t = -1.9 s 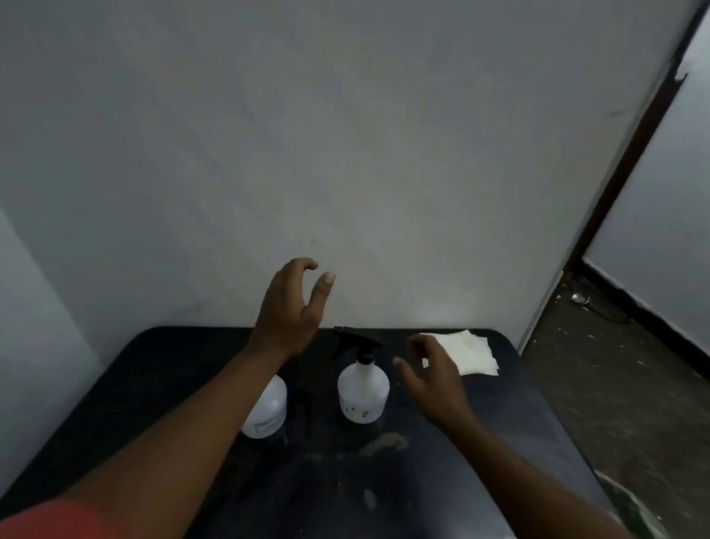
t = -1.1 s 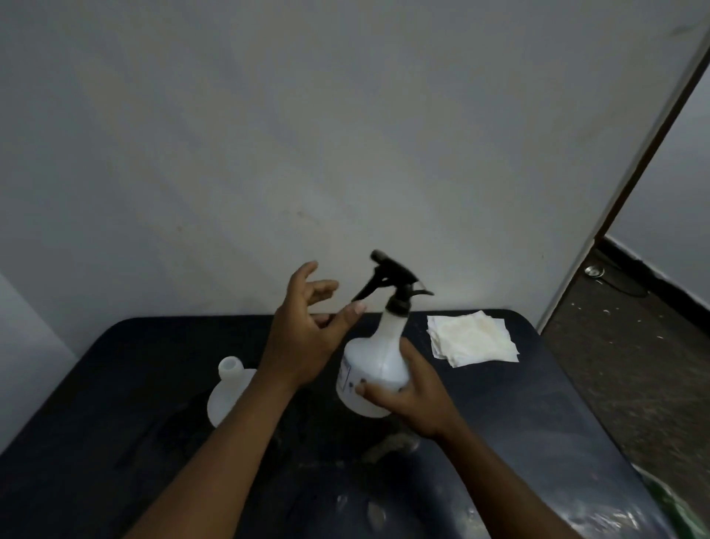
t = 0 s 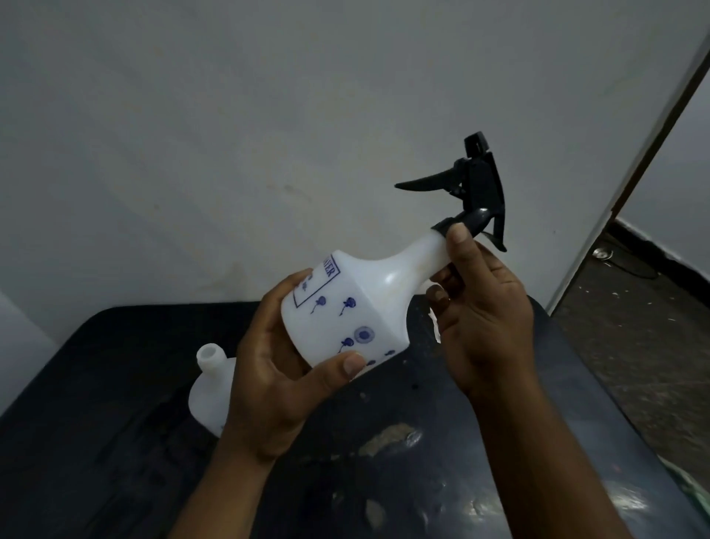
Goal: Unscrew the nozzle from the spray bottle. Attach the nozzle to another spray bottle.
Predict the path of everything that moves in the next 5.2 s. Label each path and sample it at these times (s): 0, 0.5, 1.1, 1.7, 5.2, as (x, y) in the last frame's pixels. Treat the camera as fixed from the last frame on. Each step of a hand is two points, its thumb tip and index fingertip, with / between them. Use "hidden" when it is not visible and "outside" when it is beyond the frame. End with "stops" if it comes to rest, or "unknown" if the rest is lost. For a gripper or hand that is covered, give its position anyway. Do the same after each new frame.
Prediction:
white bottle with blue flower print: (349, 308) (341, 312) (339, 315) (355, 322) (358, 362)
black trigger spray nozzle: (477, 187) (485, 186) (483, 211) (485, 214) (575, 209)
left hand: (356, 352)/(318, 268) (307, 317)/(322, 274) (303, 315)/(326, 280) (321, 325)/(338, 287) (380, 404)/(343, 336)
right hand: (450, 231)/(432, 234) (455, 235)/(432, 209) (450, 249)/(439, 226) (451, 240)/(422, 227) (511, 232)/(500, 215)

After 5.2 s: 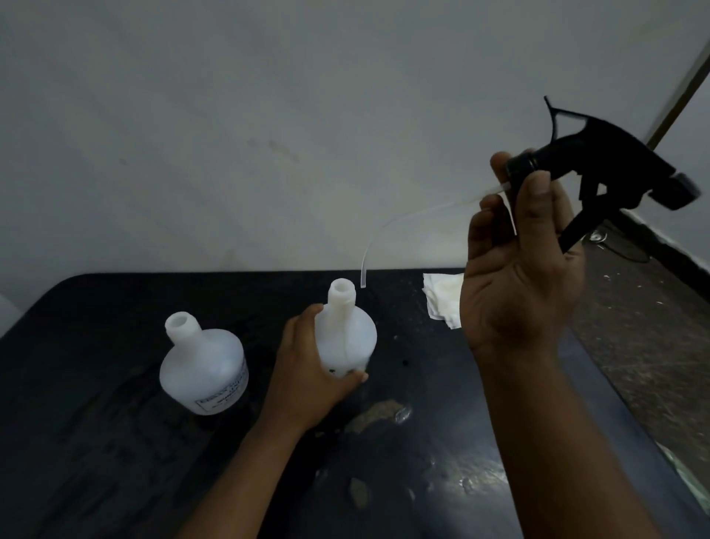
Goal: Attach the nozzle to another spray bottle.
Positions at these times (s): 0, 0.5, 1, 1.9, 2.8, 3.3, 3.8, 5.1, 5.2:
white bottle with blue flower print: (346, 336) (334, 346) (320, 359) stops
black trigger spray nozzle: (605, 159) hidden hidden hidden hidden hidden hidden (232, 278) (232, 279)
white bottle with blue text label: (204, 369) (204, 369) (204, 369) hidden hidden hidden hidden (284, 359) (283, 361)

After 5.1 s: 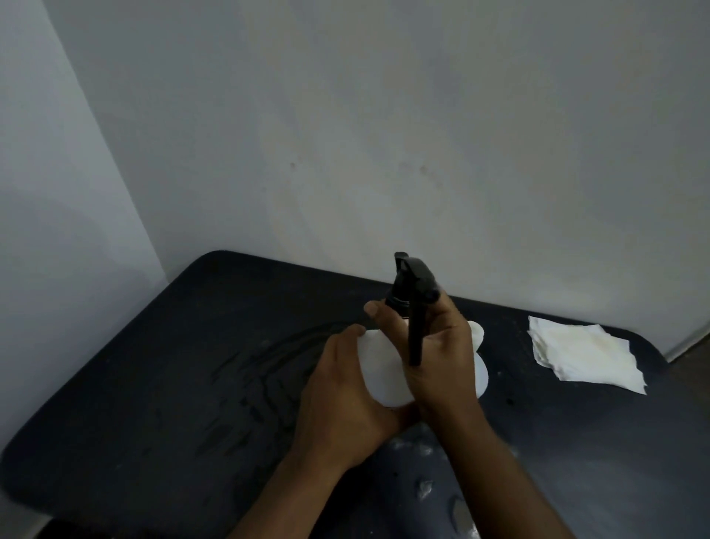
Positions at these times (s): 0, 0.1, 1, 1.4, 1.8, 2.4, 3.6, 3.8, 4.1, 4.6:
black trigger spray nozzle: (414, 286) (410, 287) (407, 296) (417, 294) (402, 297) (402, 301) (404, 289) (432, 283) (398, 271) (418, 263)
white bottle with blue text label: (384, 367) (383, 368) (377, 365) (389, 374) (385, 381) (383, 386) (402, 400) (414, 415) (403, 415) (414, 414)
left hand: (426, 395)/(387, 336) (424, 395)/(386, 338) (420, 406)/(368, 330) (432, 420)/(385, 331) (428, 415)/(382, 334) (424, 409)/(381, 339) (435, 460)/(409, 355) (452, 477)/(432, 361) (424, 465)/(409, 349) (436, 455)/(417, 367)
right hand: (371, 311)/(388, 286) (372, 318)/(378, 301) (387, 322)/(387, 329) (393, 324)/(402, 282) (383, 321)/(391, 292) (369, 324)/(404, 320) (381, 324)/(397, 306) (397, 307)/(416, 300) (396, 321)/(380, 311) (410, 300)/(411, 290)

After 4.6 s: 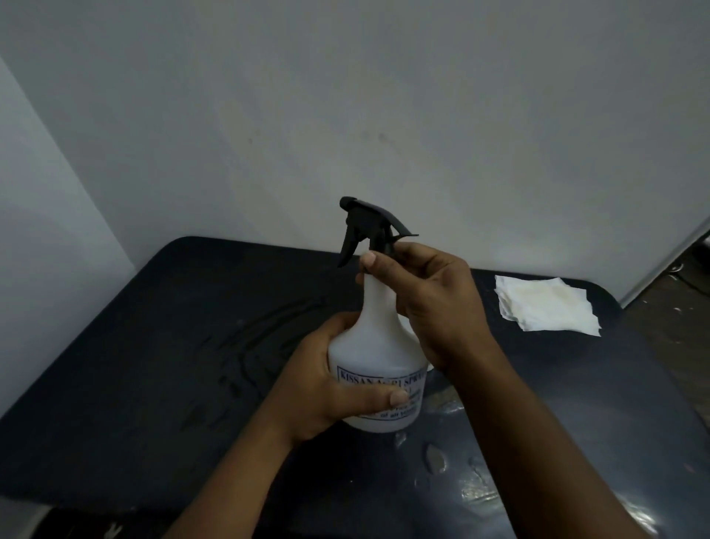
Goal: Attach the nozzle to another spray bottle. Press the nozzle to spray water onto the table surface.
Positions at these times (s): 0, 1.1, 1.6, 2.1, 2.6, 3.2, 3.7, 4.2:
black trigger spray nozzle: (372, 224) (346, 318) (275, 359) (270, 352) (265, 364) (332, 317) (338, 259) (342, 125)
white bottle with blue text label: (377, 367) (402, 444) (364, 479) (360, 473) (369, 483) (394, 442) (369, 392) (375, 236)
left hand: (398, 400)/(381, 326) (225, 330)/(195, 341) (139, 310)/(118, 328) (121, 309)/(93, 332) (110, 311)/(80, 337) (143, 302)/(116, 329) (153, 297)/(131, 321) (160, 294)/(134, 322)
right hand: (365, 260)/(368, 252) (327, 346)/(334, 357) (255, 380)/(270, 396) (246, 375)/(257, 382) (242, 393)/(258, 402) (306, 327)/(325, 349) (316, 255)/(338, 258) (332, 128)/(344, 139)

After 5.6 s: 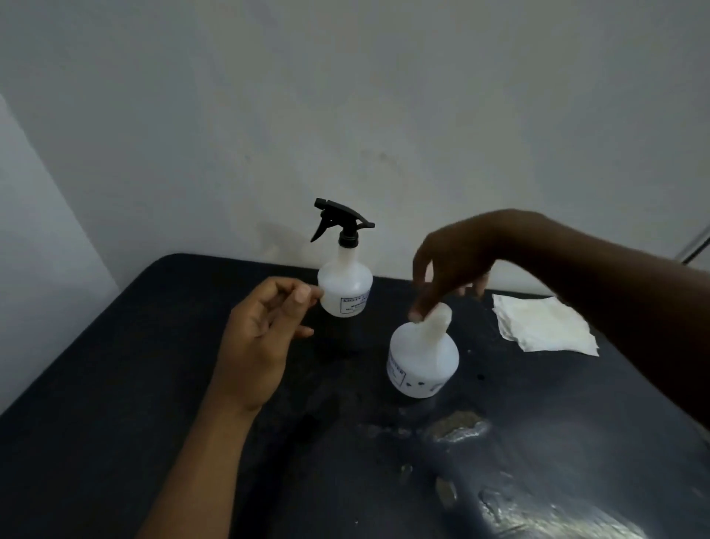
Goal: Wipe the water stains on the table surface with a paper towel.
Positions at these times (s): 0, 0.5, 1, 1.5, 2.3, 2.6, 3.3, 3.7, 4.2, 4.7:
white bottle with blue flower print: (423, 358) (412, 308) (398, 281) (406, 277) stops
white paper towel: (546, 325) (546, 325) (546, 325) (546, 325) (546, 325) (532, 322) (534, 322) (554, 275) (441, 341) (376, 391)
left hand: (306, 288)/(318, 291) (269, 258)/(312, 267) (204, 266)/(271, 278) (259, 287)/(288, 280) (545, 280)/(582, 310) (500, 267)/(539, 291) (470, 262)/(507, 286) (454, 256)/(488, 280) (430, 307)/(422, 320) (375, 336)/(371, 334)
right hand: (409, 322)/(422, 291) (412, 286)/(413, 267) (404, 251)/(391, 236) (456, 234)/(461, 232) (554, 319)/(561, 326) (527, 319)/(528, 323) (547, 302)/(542, 307) (573, 260)/(566, 268) (451, 304)/(406, 300) (361, 370)/(337, 355)

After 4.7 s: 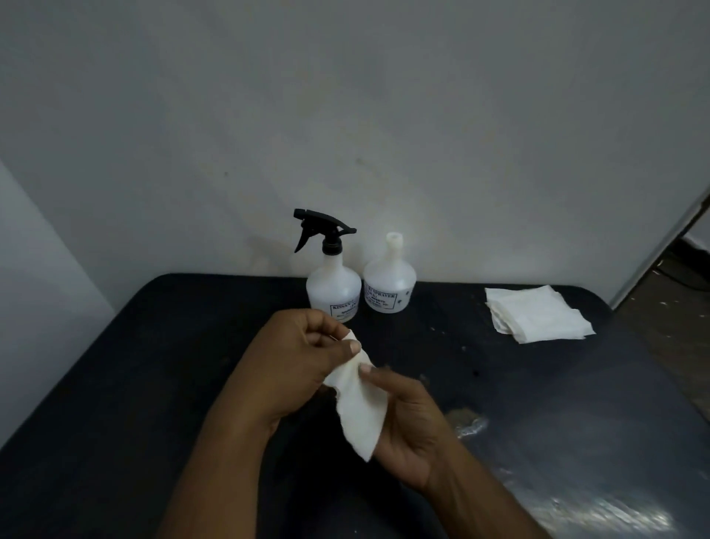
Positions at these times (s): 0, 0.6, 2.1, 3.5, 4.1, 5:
white paper towel: (359, 398) (406, 346) (269, 363) (305, 383) (391, 363) (226, 330)
left hand: (356, 343)/(353, 340) (333, 351)/(323, 351) (98, 307)/(101, 326) (140, 322)/(138, 334) (168, 318)/(165, 326) (118, 316)/(117, 330)
right hand: (344, 378)/(323, 364) (404, 335)/(403, 337) (217, 382)/(255, 332) (289, 402)/(292, 356) (365, 375)/(395, 343) (192, 359)/(221, 318)

